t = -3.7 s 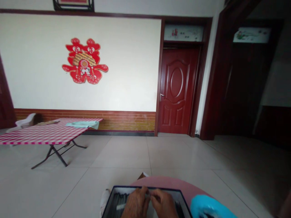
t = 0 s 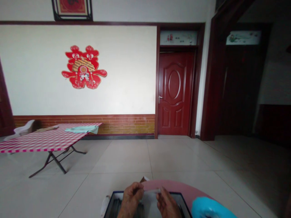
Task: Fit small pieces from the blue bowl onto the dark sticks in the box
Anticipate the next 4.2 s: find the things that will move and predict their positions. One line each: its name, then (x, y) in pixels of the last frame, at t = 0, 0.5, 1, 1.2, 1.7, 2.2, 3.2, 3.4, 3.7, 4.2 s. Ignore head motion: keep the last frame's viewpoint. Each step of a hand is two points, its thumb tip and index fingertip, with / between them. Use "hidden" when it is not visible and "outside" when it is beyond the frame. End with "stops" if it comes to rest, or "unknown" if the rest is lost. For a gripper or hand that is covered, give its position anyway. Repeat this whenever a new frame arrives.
small translucent white piece: (154, 191) (153, 196) (155, 200) (154, 199) (155, 197) (160, 194) hidden hidden hidden hidden
left hand: (144, 189)/(144, 191) (151, 199)/(154, 197) (154, 202)/(153, 196) (153, 203)/(153, 195) (153, 204)/(155, 195) (153, 202)/(151, 212) (146, 206)/(144, 211) (145, 206)/(147, 208) (144, 208)/(147, 209) (143, 203)/(145, 203)
right hand: (160, 189)/(159, 188) (157, 191)/(152, 187) (156, 193)/(152, 198) (156, 193)/(153, 197) (160, 191)/(155, 191) (162, 189)/(158, 192) outside/(215, 213) (199, 202)/(195, 196) (156, 192)/(153, 200) (157, 196)/(155, 195)

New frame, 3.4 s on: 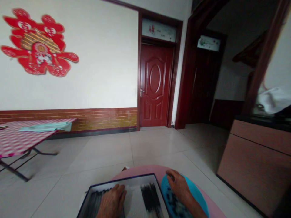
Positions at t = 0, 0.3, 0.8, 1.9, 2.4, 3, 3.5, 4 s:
small translucent white piece: hidden hidden (131, 181) (127, 188) (125, 194) (123, 196) (124, 196) hidden
left hand: (123, 191)/(125, 192) (122, 193)/(125, 193) (121, 189)/(123, 188) (119, 196)/(124, 191) (104, 217)/outside (103, 214)/outside (117, 197)/(120, 197) (118, 201)/(120, 203)
right hand: (167, 176)/(164, 173) (133, 176)/(130, 184) (134, 179)/(132, 180) (132, 181)/(129, 184) (129, 187)/(126, 194) (125, 197)/(123, 199) (126, 202)/(123, 197) (127, 202)/(123, 194)

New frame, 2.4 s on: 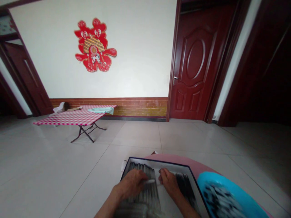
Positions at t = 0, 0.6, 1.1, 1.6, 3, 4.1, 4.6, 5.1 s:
small translucent white piece: (158, 174) (156, 174) (156, 174) hidden hidden hidden (161, 164) (160, 163)
left hand: (142, 183)/(146, 188) (141, 180)/(142, 184) (150, 173)/(153, 174) (151, 177)/(152, 178) (157, 167)/(163, 164) (159, 164)/(158, 167) (157, 164)/(159, 164) (158, 164)/(159, 165)
right hand: (162, 170)/(159, 174) (157, 176)/(155, 176) (158, 180)/(155, 175) (158, 181)/(155, 173) (161, 161)/(158, 168) (161, 161)/(160, 169) (163, 161)/(161, 167) (163, 162)/(160, 166)

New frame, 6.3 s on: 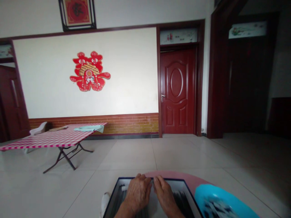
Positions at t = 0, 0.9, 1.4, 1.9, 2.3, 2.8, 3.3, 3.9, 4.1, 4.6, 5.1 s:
left hand: (150, 183)/(151, 185) (150, 184)/(150, 187) (149, 185)/(149, 188) (150, 186)/(149, 189) (150, 184)/(153, 181) (151, 185)/(155, 179) (152, 187)/(152, 190) (153, 183)/(156, 181) (151, 181)/(151, 186) (151, 185)/(151, 187) (149, 181)/(149, 183)
right hand: (155, 177)/(153, 184) (155, 178)/(153, 185) (155, 177)/(153, 188) (154, 179)/(153, 190) (157, 179)/(155, 183) (208, 195)/(203, 194) (167, 180)/(161, 179) (161, 176)/(159, 177) (166, 172)/(163, 175) (159, 185)/(154, 187) (186, 208)/(177, 200)

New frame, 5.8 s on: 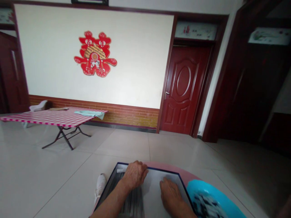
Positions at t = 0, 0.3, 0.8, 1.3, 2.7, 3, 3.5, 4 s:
small translucent white piece: hidden hidden (136, 150) (149, 161) (156, 166) (154, 168) (157, 165) (155, 168)
left hand: (147, 170)/(145, 172) (150, 173)/(153, 172) (139, 151)/(140, 148) (143, 156)/(142, 157) (158, 169)/(158, 176) (153, 172)/(155, 166) (158, 168)/(159, 173) (155, 171)/(155, 172)
right hand: (167, 193)/(159, 186) (157, 172)/(153, 174) (151, 168)/(146, 171) (159, 163)/(158, 164) (160, 162)/(155, 164) (158, 164)/(155, 164) (161, 161)/(155, 162) (158, 164)/(155, 165)

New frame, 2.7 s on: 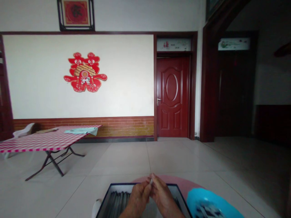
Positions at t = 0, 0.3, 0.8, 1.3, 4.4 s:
small translucent white piece: (151, 181) (150, 184) (151, 180) (150, 183) (160, 172)
left hand: (153, 184)/(154, 193) (149, 188)/(151, 180) (153, 182)/(155, 189) (150, 186)/(151, 187) unknown
right hand: (154, 176)/(150, 178) (152, 178)/(150, 178) (155, 174)/(150, 176) (152, 179)/(150, 180) (161, 167)/(161, 168)

